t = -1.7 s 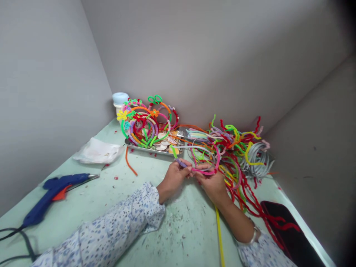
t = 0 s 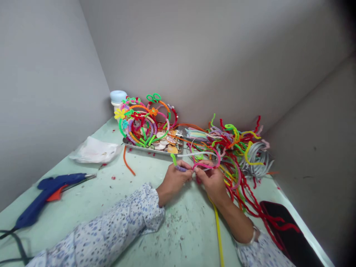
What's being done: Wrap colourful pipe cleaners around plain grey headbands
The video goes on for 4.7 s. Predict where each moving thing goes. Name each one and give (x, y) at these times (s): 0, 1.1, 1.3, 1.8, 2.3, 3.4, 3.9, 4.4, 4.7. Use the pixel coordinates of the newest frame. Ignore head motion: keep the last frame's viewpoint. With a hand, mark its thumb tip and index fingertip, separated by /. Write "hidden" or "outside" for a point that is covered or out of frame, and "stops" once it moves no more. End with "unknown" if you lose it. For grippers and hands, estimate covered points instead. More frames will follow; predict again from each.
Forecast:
grey headband with green and purple wrapped end: (196, 161) (194, 160) (193, 160) (192, 159) (189, 157) (185, 158) (187, 157) (191, 157) (192, 159)
pink pipe cleaner: (216, 165) (225, 198) (221, 207) (211, 198) (192, 153) (224, 189) (233, 188) (210, 181) (218, 171)
left hand: (193, 172)/(191, 170) (194, 175)/(190, 172) (195, 176)/(190, 173) (196, 173)/(190, 170) (194, 168)/(189, 166) (192, 166)/(194, 163) (192, 169)/(192, 166) stops
right hand: (196, 167)/(197, 165) (199, 169)/(194, 165) (198, 171)/(193, 172) (197, 169)/(196, 172) (196, 169)/(197, 171) (197, 171)/(196, 167) (195, 170)/(196, 170) (195, 169)/(196, 173) (195, 168)/(196, 175)

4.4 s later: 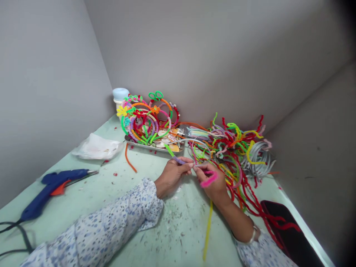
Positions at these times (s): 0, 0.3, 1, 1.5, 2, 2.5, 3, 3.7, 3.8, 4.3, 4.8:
grey headband with green and purple wrapped end: (191, 155) (192, 156) (195, 160) (197, 167) (199, 174) (188, 158) (188, 156) (192, 155) (193, 155) (196, 157) (199, 169)
pink pipe cleaner: (211, 179) (219, 169) (224, 158) (227, 154) (225, 154) (211, 150) (214, 159) (214, 149) (215, 149) (222, 158) (226, 174)
left hand: (196, 164)/(193, 162) (195, 165)/(195, 164) (194, 166)/(194, 166) (194, 167)/(197, 168) (193, 166)/(196, 167) (189, 160)/(189, 166) (189, 162)/(189, 166) (189, 166)/(190, 169) (189, 166)/(190, 169) (193, 167)/(193, 171) (194, 169)/(194, 172)
right hand: (195, 167)/(196, 171) (196, 166)/(197, 172) (196, 165)/(199, 178) (197, 167)/(199, 178) (196, 165)/(199, 175) (192, 168)/(193, 166) (195, 172)/(189, 168) (196, 168)/(192, 164) (197, 167)/(193, 165) (197, 166)/(196, 165) (197, 166)/(196, 168)

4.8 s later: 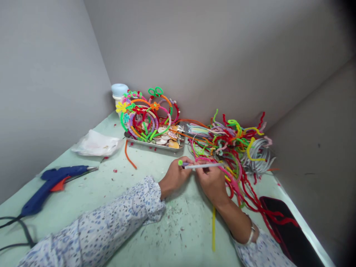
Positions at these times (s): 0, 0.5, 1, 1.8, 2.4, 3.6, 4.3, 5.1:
grey headband with green and purple wrapped end: (199, 166) (200, 162) (200, 160) (189, 149) (195, 154) (190, 151) (193, 152) (196, 160)
pink pipe cleaner: (225, 171) (225, 171) (226, 171) (217, 151) (223, 181) (230, 164) stops
left hand: (194, 166)/(194, 169) (192, 166)/(191, 170) (193, 164)/(190, 171) (187, 156)/(185, 162) (191, 166)/(189, 170) (194, 163)/(189, 167) (192, 158)/(188, 168) (193, 160)/(193, 166)

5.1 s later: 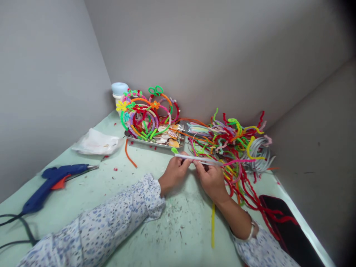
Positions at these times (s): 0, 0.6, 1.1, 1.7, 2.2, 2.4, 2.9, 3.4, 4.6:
grey headband with green and purple wrapped end: (196, 159) (199, 163) (199, 163) (193, 158) (183, 150) (182, 149) (190, 147) (195, 147) (200, 164)
pink pipe cleaner: (231, 162) (226, 168) (224, 162) (222, 165) (217, 153) (216, 149) (225, 169) (223, 171) (224, 176)
left hand: (193, 158)/(193, 165) (191, 159)/(192, 163) (194, 160)/(195, 163) (192, 157)/(189, 166) (186, 151)/(183, 159) (186, 150)/(184, 158) (192, 154)/(189, 162) (193, 158)/(189, 163) (197, 161)/(194, 168)
right hand: (196, 161)/(195, 165) (196, 160)/(194, 163) (197, 160)/(194, 163) (201, 160)/(199, 158) (194, 164)/(193, 165) (193, 164)/(190, 161) (196, 162)/(194, 162) (196, 163)/(195, 161) (198, 162)/(197, 169)

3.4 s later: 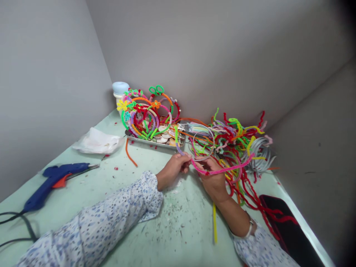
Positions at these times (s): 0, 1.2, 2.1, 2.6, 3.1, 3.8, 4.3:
grey headband with green and purple wrapped end: (195, 146) (200, 163) (201, 160) (193, 150) (194, 151) (195, 156) (198, 163)
right hand: (196, 162)/(195, 160) (198, 161)/(197, 168) (198, 161)/(199, 173) (196, 161)/(196, 159) (195, 160)/(193, 157) (195, 160)/(194, 167) (196, 159)/(193, 164)

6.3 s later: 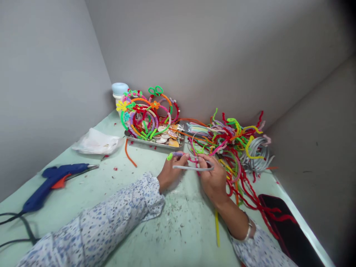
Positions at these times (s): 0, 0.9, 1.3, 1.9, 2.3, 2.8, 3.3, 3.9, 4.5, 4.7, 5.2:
grey headband with green and purple wrapped end: (191, 165) (190, 154) (191, 157) (185, 148) (191, 150) (192, 153) (197, 163) (196, 159) (203, 168) (200, 160) (205, 168)
pink pipe cleaner: (196, 162) (195, 166) (195, 168) (196, 169) (196, 171) (195, 170) (203, 173) (205, 178) (209, 176) stops
left hand: (189, 155)/(188, 163) (188, 155)/(183, 165) (185, 152)/(184, 164) (186, 151)/(182, 161) (190, 155)/(184, 167) (191, 155)/(184, 166) (193, 159)/(191, 169) (192, 159)/(192, 169) (194, 160)/(194, 170) stops
right hand: (201, 159)/(197, 156) (201, 161)/(195, 156) (201, 159)/(195, 157) (202, 169)/(195, 165) (194, 164)/(192, 162) (193, 162)/(192, 162) (194, 162)/(194, 163) (193, 162)/(193, 164) (194, 162)/(194, 165) (194, 164)/(194, 164) (197, 163)/(196, 166)

